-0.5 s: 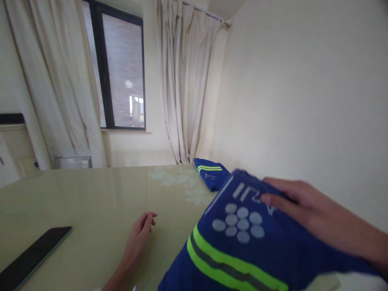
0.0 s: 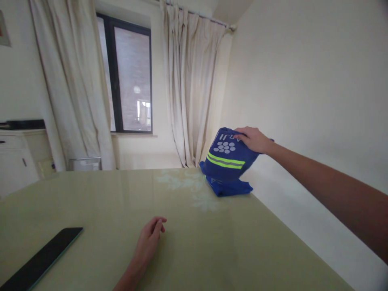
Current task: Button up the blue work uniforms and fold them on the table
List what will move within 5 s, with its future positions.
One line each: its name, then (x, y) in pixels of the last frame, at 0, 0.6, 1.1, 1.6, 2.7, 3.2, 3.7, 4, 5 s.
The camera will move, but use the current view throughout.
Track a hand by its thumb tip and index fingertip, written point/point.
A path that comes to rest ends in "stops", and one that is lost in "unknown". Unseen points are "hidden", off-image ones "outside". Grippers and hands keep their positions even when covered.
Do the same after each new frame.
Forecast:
blue short-sleeved work shirt with reflective stripes: (230, 155) (225, 179) (225, 179) (225, 179) (210, 183) (185, 233) (158, 226) (170, 225) (179, 245)
left hand: (164, 219)/(165, 222) (173, 244)/(179, 233) (176, 257)/(184, 247) (174, 254)/(181, 250) (174, 228)/(168, 241) (196, 260)/(201, 240) (101, 217)/(84, 208) (126, 214)/(120, 209) unknown
right hand: (235, 137)/(232, 138) (166, 238)/(162, 223) (162, 254)/(162, 235) (165, 250)/(161, 235) (205, 184)/(204, 181) (212, 203)/(206, 204) (191, 236)/(185, 224) (211, 221)/(206, 214) (242, 285)/(232, 246)

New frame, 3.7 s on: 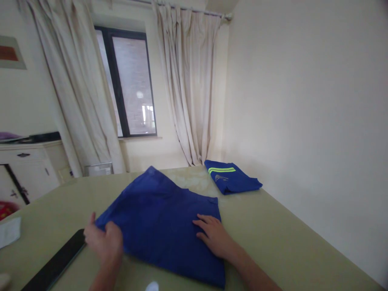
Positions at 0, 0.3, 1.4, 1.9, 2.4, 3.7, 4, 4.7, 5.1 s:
blue short-sleeved work shirt with reflective stripes: (165, 225) (177, 224) (187, 243) (176, 203) (180, 249) (179, 234) (180, 240) (180, 227) (179, 222)
left hand: (111, 218)/(96, 211) (135, 215)/(129, 210) unknown
right hand: (199, 234)/(193, 222) (219, 219)/(214, 212) (254, 284)/(241, 244) (221, 194)/(216, 191) (235, 244)/(230, 236) (255, 258)/(247, 254) (241, 241)/(237, 243) (221, 179)/(223, 176) (191, 231)/(191, 216)

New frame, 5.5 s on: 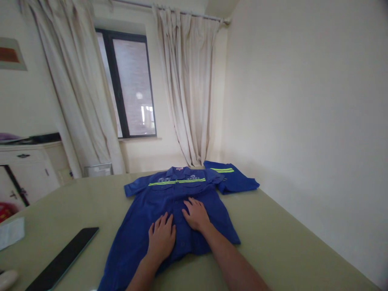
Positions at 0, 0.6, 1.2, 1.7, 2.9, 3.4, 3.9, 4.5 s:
left hand: (171, 225)/(172, 215) (176, 225)/(174, 234) (182, 223)/(178, 231) (184, 223)/(183, 229) (190, 272)/(186, 267) (178, 223)/(175, 236) (178, 226)/(174, 233) (184, 223)/(181, 232)
right hand: (185, 208)/(184, 200) (179, 249)/(180, 242) (183, 235)/(181, 235) (185, 230)/(184, 233) (187, 232)/(180, 226) (181, 246)/(180, 241) (183, 234)/(183, 234) (182, 231)/(184, 233)

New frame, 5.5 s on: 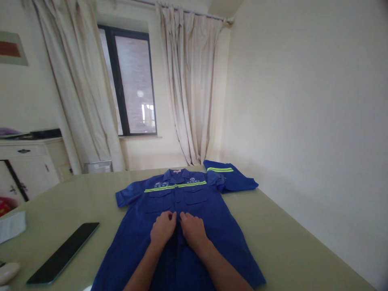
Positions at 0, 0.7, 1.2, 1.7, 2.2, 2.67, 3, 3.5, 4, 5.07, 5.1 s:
blue short-sleeved work shirt with reflective stripes: (178, 218) (179, 220) (178, 220) (180, 221) (179, 225) (178, 224) (180, 225) (180, 225) (183, 232) (179, 230) (179, 230)
left hand: (175, 214)/(175, 220) (181, 212)/(179, 212) (181, 213)/(180, 214) (175, 230)/(181, 234) (173, 217)/(177, 216) (177, 212)/(179, 216) (181, 213)/(181, 216) (175, 219)/(181, 217) (177, 228)/(181, 232) (179, 210)/(177, 215) (179, 210)/(177, 215)
right hand: (183, 220)/(181, 218) (182, 218)/(180, 218) (182, 216)/(180, 219) (187, 212)/(184, 207) (182, 223)/(181, 223) (179, 219)/(179, 222) (183, 215)/(182, 219) (184, 214)/(184, 215) (184, 223)/(182, 219) (180, 219)/(178, 217) (180, 218)/(178, 217)

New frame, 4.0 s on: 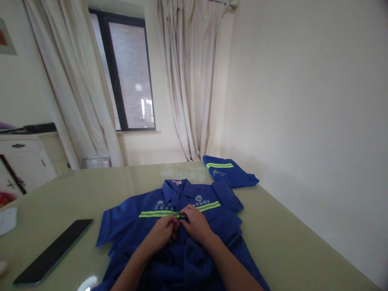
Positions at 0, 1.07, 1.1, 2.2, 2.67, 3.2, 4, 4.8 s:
blue short-sleeved work shirt with reflective stripes: (179, 230) (174, 229) (174, 229) (175, 227) (177, 226) (178, 220) (121, 191) (121, 190)
blue long-sleeved work jacket with reflective stripes: (230, 171) (230, 171) (230, 171) (230, 171) (230, 171) (230, 171) (230, 171) (196, 211)
left hand: (174, 225)/(178, 229) (176, 207)/(174, 211) (176, 207)/(175, 211) (193, 242)/(198, 224) (174, 229)/(181, 220) (164, 205)/(173, 199) (140, 208)/(141, 202) (191, 249)/(195, 219)
right hand: (182, 219)/(180, 215) (177, 216)/(175, 214) (178, 215)/(176, 214) (184, 211)/(184, 204) (222, 189)/(221, 187) (227, 189)/(225, 186) (214, 193)/(217, 185) (211, 197)/(206, 200)

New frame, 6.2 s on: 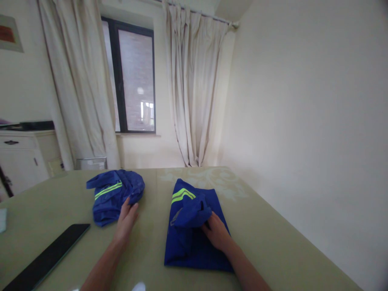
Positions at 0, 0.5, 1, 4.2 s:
blue long-sleeved work jacket with reflective stripes: (195, 222) (197, 222) (182, 213) (191, 221)
left hand: (135, 204)/(131, 198) (180, 218)/(182, 212) (128, 210)/(119, 195) (148, 225)/(153, 235)
right hand: (204, 224)/(197, 213) (194, 222)/(189, 216) (203, 214)/(205, 205) (222, 211)/(223, 213)

